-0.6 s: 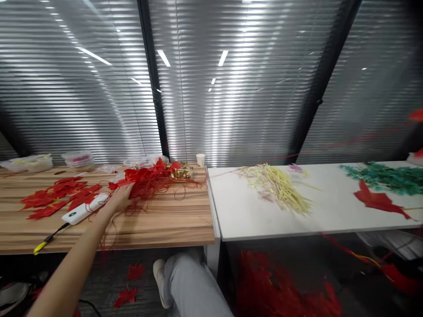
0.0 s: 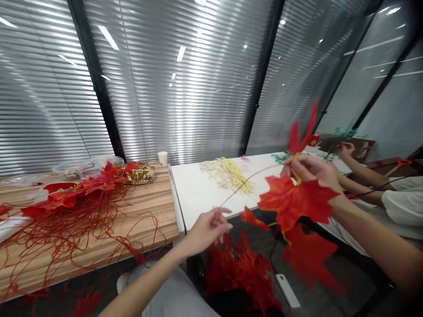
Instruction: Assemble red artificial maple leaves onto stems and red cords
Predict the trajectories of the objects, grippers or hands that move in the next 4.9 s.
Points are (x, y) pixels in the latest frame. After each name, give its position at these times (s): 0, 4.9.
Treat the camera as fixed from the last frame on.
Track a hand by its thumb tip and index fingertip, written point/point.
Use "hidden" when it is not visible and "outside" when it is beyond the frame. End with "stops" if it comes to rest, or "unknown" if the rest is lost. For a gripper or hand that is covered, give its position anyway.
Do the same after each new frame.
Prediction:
left hand: (231, 227)/(230, 212) (100, 201)/(92, 190)

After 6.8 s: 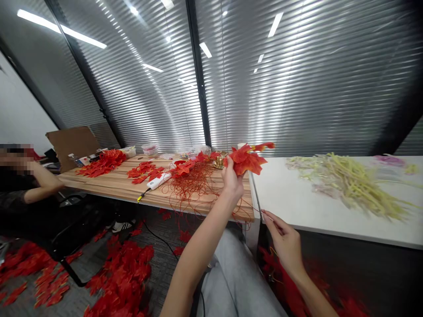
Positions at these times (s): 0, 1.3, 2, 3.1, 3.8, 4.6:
red maple leaf sprig with yellow stem: (248, 159) (248, 225) outside (262, 313) outside outside
left hand: (231, 154)/(238, 156) (235, 230)/(235, 222) outside/(259, 296) outside/(254, 292) outside/(247, 309) outside/(242, 311)
right hand: (266, 218)/(263, 211) (270, 242)/(262, 241) outside outside outside outside

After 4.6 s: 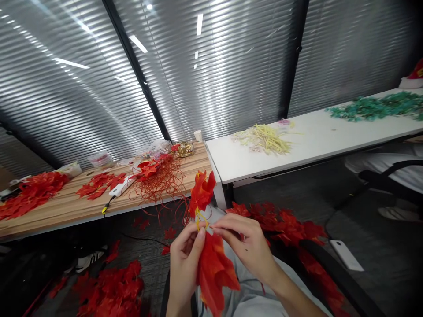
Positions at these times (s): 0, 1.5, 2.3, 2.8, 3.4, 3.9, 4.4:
red maple leaf sprig with yellow stem: (206, 229) (213, 230) (215, 229) stops
left hand: (205, 233)/(206, 225) (213, 233)/(216, 225) (217, 230)/(220, 223) (215, 229)/(217, 224) (217, 229)/(220, 223) stops
right hand: (216, 230)/(209, 234) (224, 225)/(218, 228) (225, 223)/(220, 227) stops

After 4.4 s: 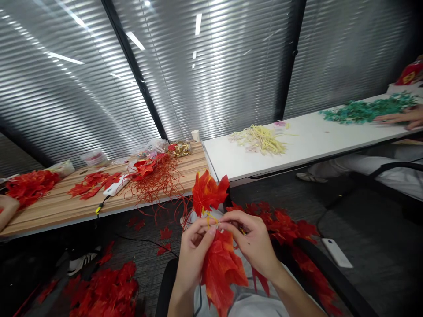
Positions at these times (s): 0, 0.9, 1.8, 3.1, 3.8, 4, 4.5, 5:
red maple leaf sprig with yellow stem: (213, 226) (214, 227) (214, 226) (217, 226) (217, 226) (217, 226) (220, 224) (227, 224)
left hand: (216, 229)/(218, 222) (217, 227)/(220, 224) (215, 226)/(217, 226) (219, 227)/(222, 230) (217, 227)/(220, 227) (217, 227)/(220, 228) (215, 225)/(217, 227) (217, 227)/(220, 230)
right hand: (221, 224)/(219, 225) (220, 222)/(217, 222) (218, 223)/(216, 220) (219, 221)/(217, 223) (219, 221)/(218, 223) (219, 222)/(219, 223) (219, 223)/(224, 231) (224, 220)/(219, 214)

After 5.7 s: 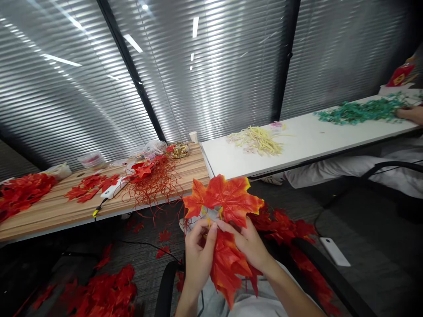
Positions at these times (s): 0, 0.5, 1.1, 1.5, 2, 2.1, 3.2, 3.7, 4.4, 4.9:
left hand: (215, 227)/(218, 230) (215, 226)/(216, 229) (214, 228)/(215, 228) (212, 231)/(213, 228) (222, 241)/(221, 244) (222, 242)/(220, 245) (225, 239)/(227, 241) (220, 238)/(221, 240) stops
right hand: (219, 223)/(218, 217) (216, 225)/(215, 220) (218, 223)/(223, 231) (221, 218)/(226, 230) (223, 216)/(226, 230) (224, 216)/(226, 228) (231, 206)/(233, 213) (226, 208)/(226, 214) stops

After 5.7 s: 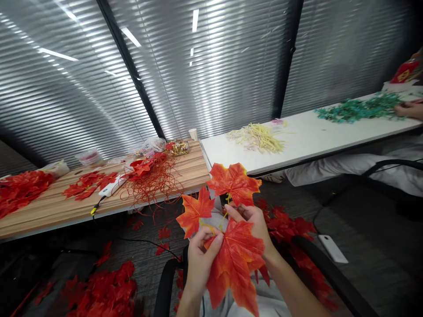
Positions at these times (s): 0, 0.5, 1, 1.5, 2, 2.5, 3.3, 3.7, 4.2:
left hand: (222, 235)/(222, 240) (222, 236)/(222, 240) (222, 236)/(222, 240) (223, 236)/(222, 241) (225, 237)/(225, 240) (225, 236)/(225, 240) (221, 234)/(220, 238) (218, 233)/(218, 235) (215, 234)/(216, 233)
right hand: (225, 207)/(225, 213) (224, 207)/(225, 212) (224, 208)/(225, 212) (224, 208)/(226, 212) (224, 207)/(225, 212) (224, 207)/(226, 212) (226, 210)/(228, 216) (227, 211)/(231, 218) (233, 206)/(235, 217)

